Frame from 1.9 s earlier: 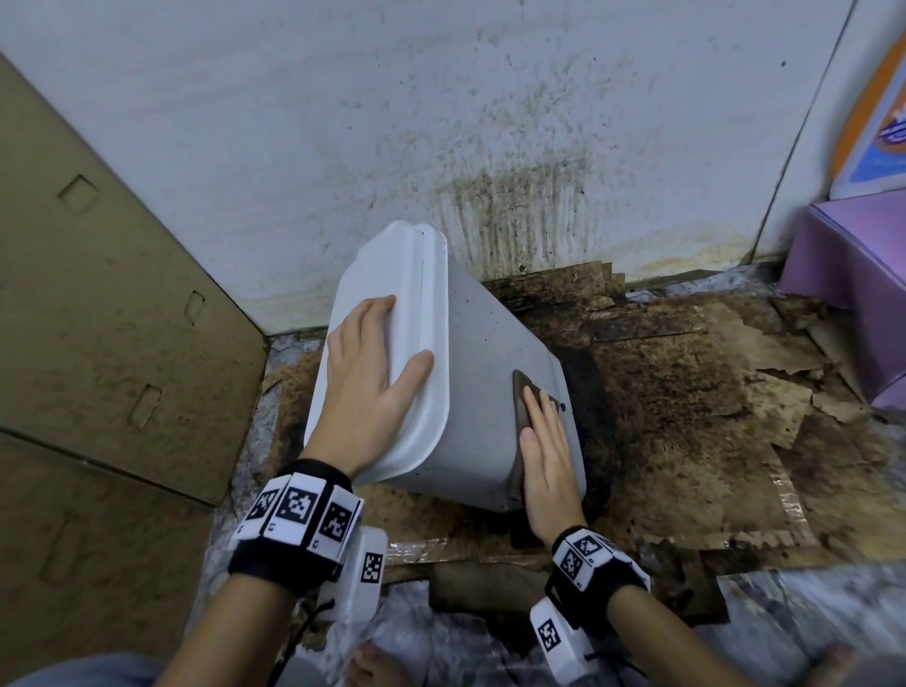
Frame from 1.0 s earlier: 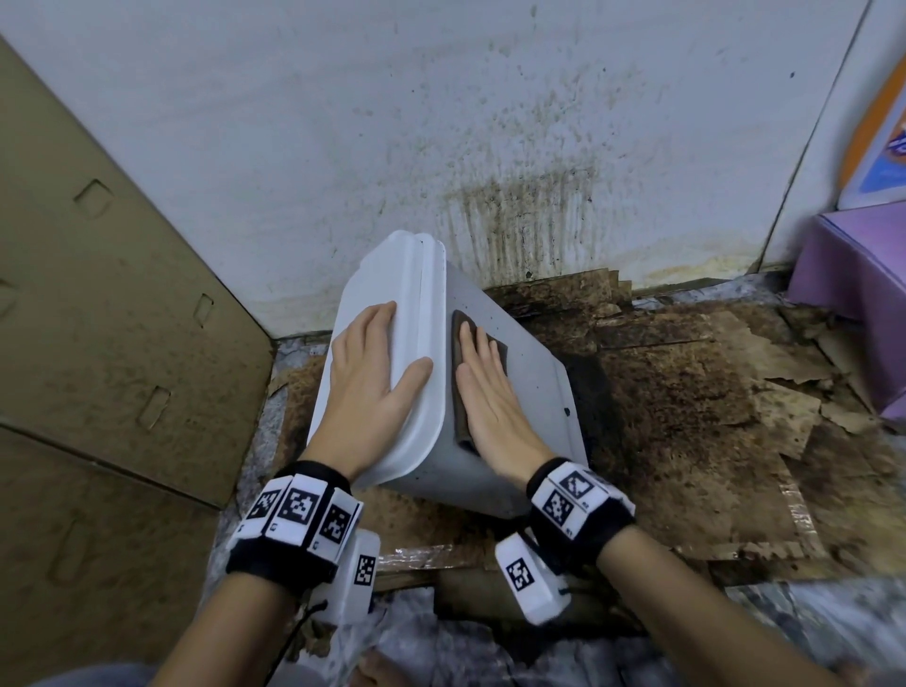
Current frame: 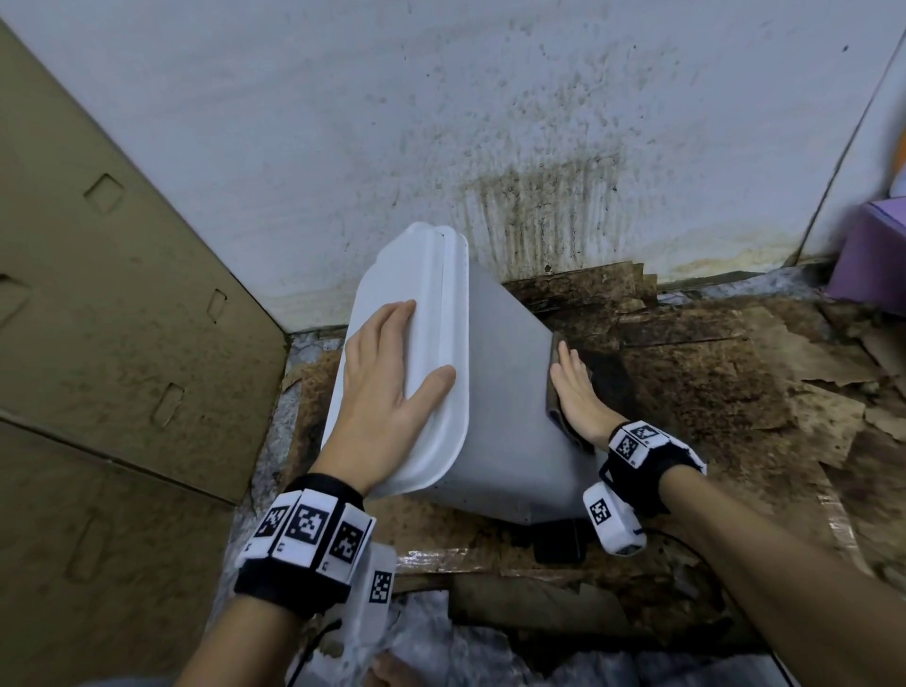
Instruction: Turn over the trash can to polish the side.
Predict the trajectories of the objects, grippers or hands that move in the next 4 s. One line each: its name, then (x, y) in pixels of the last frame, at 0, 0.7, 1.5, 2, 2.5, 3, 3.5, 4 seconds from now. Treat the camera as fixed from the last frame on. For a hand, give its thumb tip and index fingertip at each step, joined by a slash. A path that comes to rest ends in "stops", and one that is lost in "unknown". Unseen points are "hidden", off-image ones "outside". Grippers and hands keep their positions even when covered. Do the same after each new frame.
dark brown sanding sheet: (556, 385) (478, 335) (557, 390) (486, 337) (546, 371) (552, 376) (531, 359) (470, 341)
right hand: (556, 376)/(556, 357) (456, 310)/(459, 273) (545, 356)/(557, 335) (473, 304)/(476, 262) (537, 347)/(545, 320) (542, 353)/(556, 333) (522, 347)/(535, 324) (460, 338)/(462, 291)

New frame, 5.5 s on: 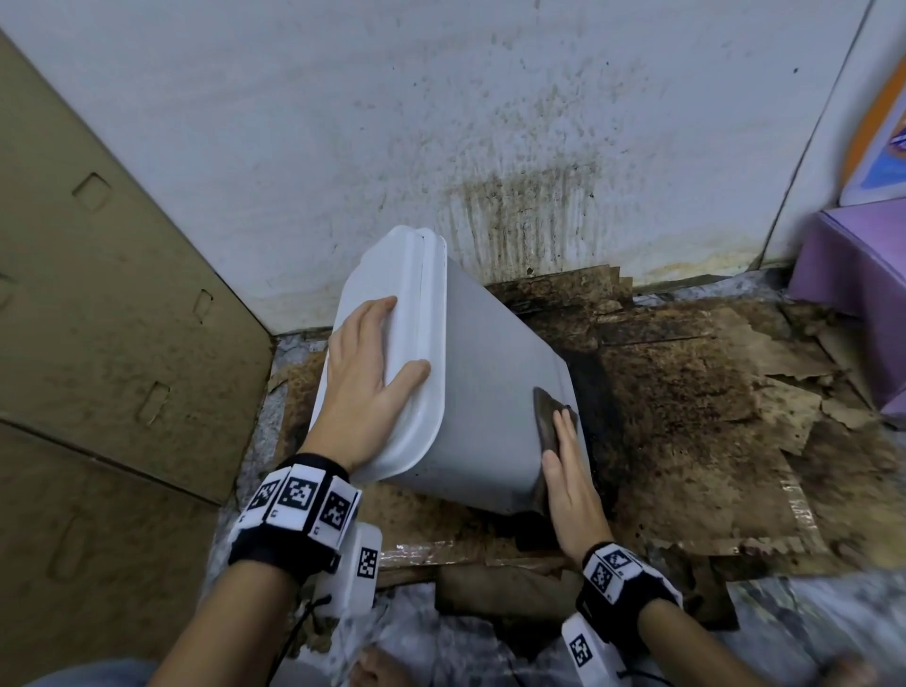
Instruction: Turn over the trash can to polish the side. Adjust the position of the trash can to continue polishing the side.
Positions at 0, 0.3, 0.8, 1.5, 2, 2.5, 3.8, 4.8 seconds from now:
grey trash can with white lid: (442, 374) (440, 376) (456, 371) (539, 363) (550, 372) (536, 372) (520, 374) (531, 381)
dark brown sanding sheet: (546, 428) (559, 434) (524, 369) (613, 294) (636, 308) (626, 374) (647, 248) (723, 281)
left hand: (419, 360)/(394, 301) (421, 359)/(395, 302) (463, 351)/(426, 289) (536, 290)/(538, 248) (524, 317)/(473, 343) (503, 321)/(476, 317) (463, 373)/(375, 358) (431, 333)/(346, 330)
right hand: (546, 449)/(557, 411) (557, 443)/(571, 418) (543, 362)/(517, 349) (578, 301)/(608, 249) (561, 328)/(619, 268) (549, 365)/(658, 330) (603, 241)/(640, 205) (730, 274)/(736, 255)

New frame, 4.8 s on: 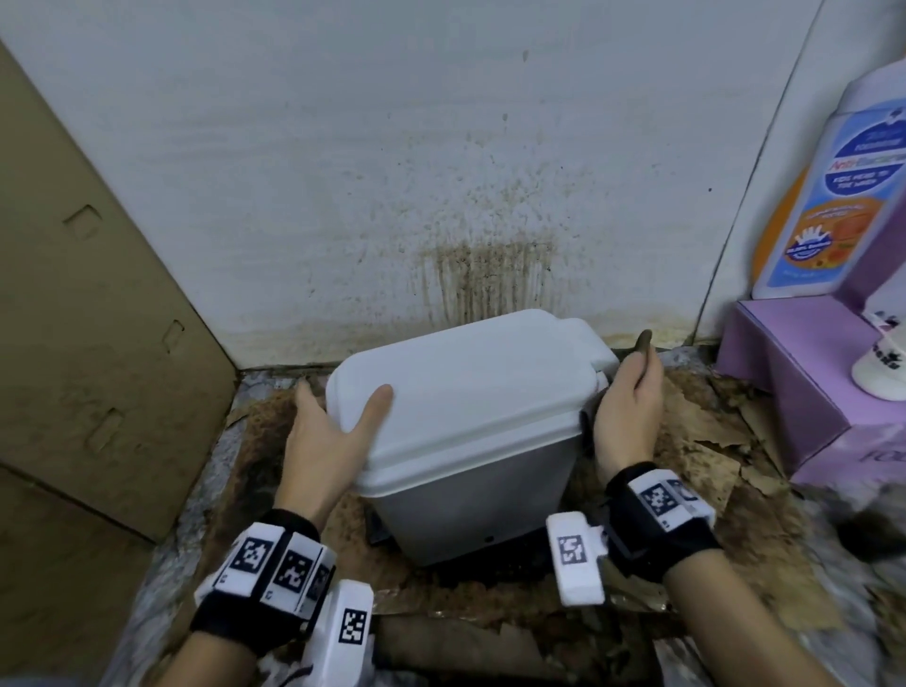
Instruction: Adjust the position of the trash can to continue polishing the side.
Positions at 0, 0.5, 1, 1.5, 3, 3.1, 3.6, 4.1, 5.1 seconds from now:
grey trash can with white lid: (474, 432) (474, 425) (465, 425) (431, 427) (390, 415) (388, 416) (387, 412) (390, 415) (382, 418)
dark brown sanding sheet: (637, 357) (620, 363) (605, 344) (528, 349) (512, 440) (509, 438) (432, 389) (512, 439) (498, 430)
left hand: (388, 383)/(312, 373) (386, 372)/(349, 364) (449, 351)/(431, 315) (505, 323)/(516, 297) (397, 310)/(422, 283) (397, 310)/(422, 284) (403, 312)/(425, 285) (386, 308)/(409, 282) (363, 311)/(388, 283)
right hand: (640, 352)/(649, 336) (610, 358)/(616, 335) (612, 355)/(602, 371) (546, 334)/(520, 319) (521, 442)/(518, 416) (521, 442)/(516, 414) (453, 383)/(454, 342) (524, 449)/(520, 422) (507, 426)/(505, 398)

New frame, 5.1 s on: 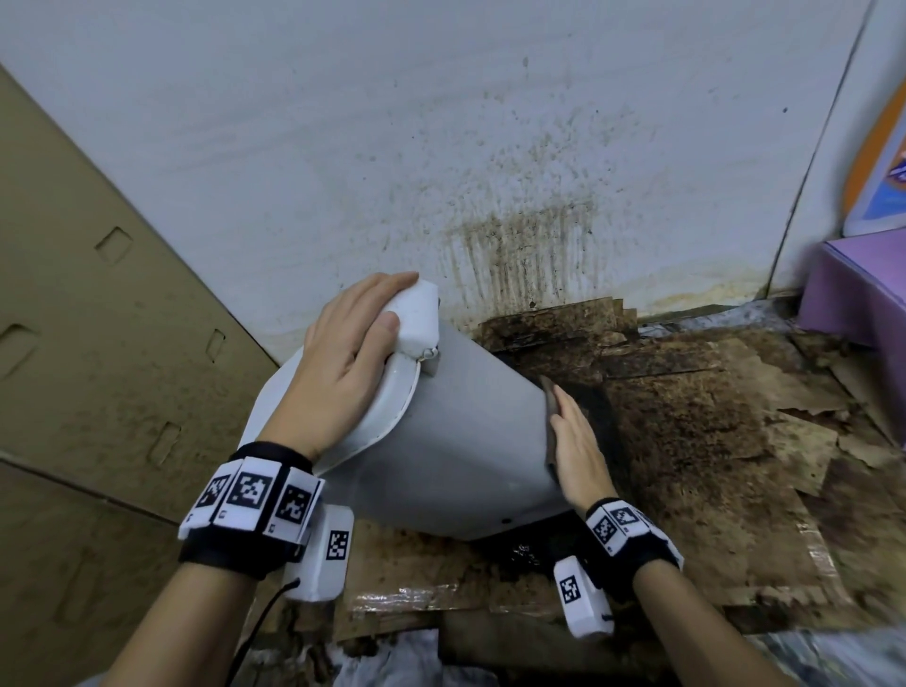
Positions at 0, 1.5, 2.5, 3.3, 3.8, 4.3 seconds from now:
grey trash can with white lid: (418, 428) (401, 427) (418, 428) (410, 432) (463, 423) (515, 430)
dark brown sanding sheet: (549, 419) (486, 377) (563, 414) (504, 333) (602, 318) (689, 350)
left hand: (383, 312)/(409, 276) (372, 314)/(397, 280) (396, 309)/(420, 273) (443, 310)/(451, 278) (397, 310)/(425, 293) (371, 377)/(327, 395)
right hand: (558, 415)/(553, 383) (497, 388)/(493, 343) (573, 421)/(568, 396) (523, 314)/(519, 278) (560, 317)/(599, 286) (648, 338)/(687, 307)

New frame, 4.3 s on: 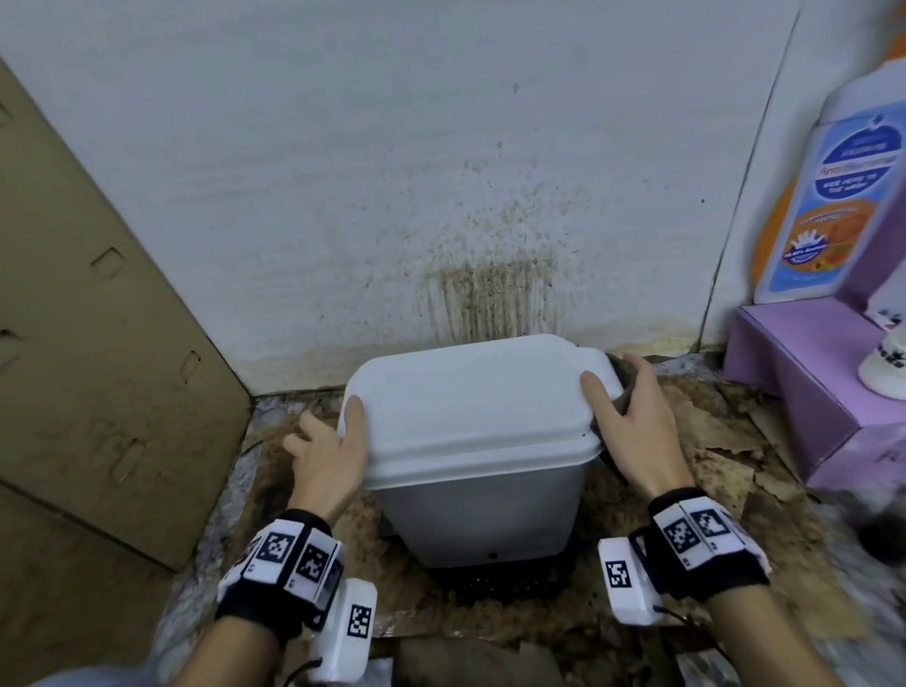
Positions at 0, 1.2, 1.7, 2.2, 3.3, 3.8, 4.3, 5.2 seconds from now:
grey trash can with white lid: (478, 446) (487, 463) (488, 462) (492, 455) (502, 445) (496, 451) (455, 454) (441, 454)
dark brown sanding sheet: (621, 382) (658, 461) (611, 390) (613, 387) (589, 429) (583, 427) (524, 446) (463, 456)
left hand: (355, 394)/(310, 411) (367, 377)/(354, 389) (432, 428)/(352, 442) (464, 433)/(405, 426) (455, 391)/(446, 370) (444, 400)/(442, 383) (475, 439)/(449, 386) (427, 420)/(404, 383)
right hand: (589, 370)/(621, 348) (698, 436)/(685, 420) (594, 342)/(575, 342) (567, 358)/(541, 355) (550, 420)/(587, 381) (597, 434)/(580, 404) (538, 430)/(516, 405) (481, 469)/(466, 422)

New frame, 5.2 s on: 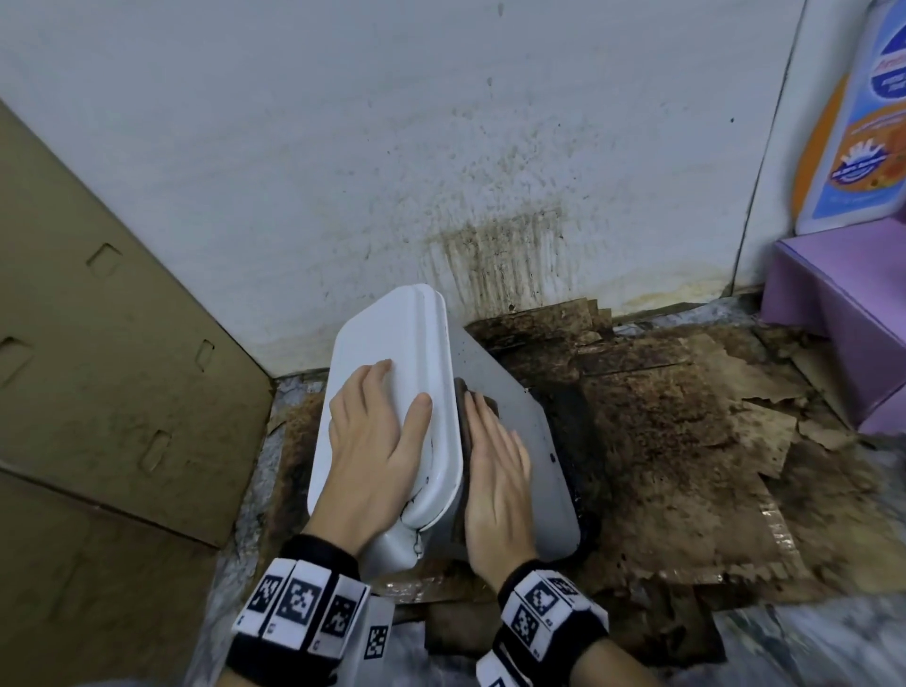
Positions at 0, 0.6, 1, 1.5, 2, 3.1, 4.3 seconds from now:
grey trash can with white lid: (439, 432) (421, 435) (419, 433) (404, 440) (411, 439) (413, 442) (405, 435)
dark brown sanding sheet: (464, 432) (526, 465) (444, 417) (524, 471) (498, 456) (526, 469) (492, 416)
left hand: (419, 399)/(397, 359) (400, 408)/(380, 360) (390, 406)/(373, 361) (371, 418)/(358, 372) (378, 412)/(366, 367) (377, 413)/(365, 368) (372, 415)/(358, 368)
right hand: (483, 445)/(467, 395) (536, 466)/(532, 436) (457, 434)/(454, 390) (533, 480)/(532, 448) (509, 461)/(507, 427) (534, 484)/(534, 448) (483, 401)/(488, 371)

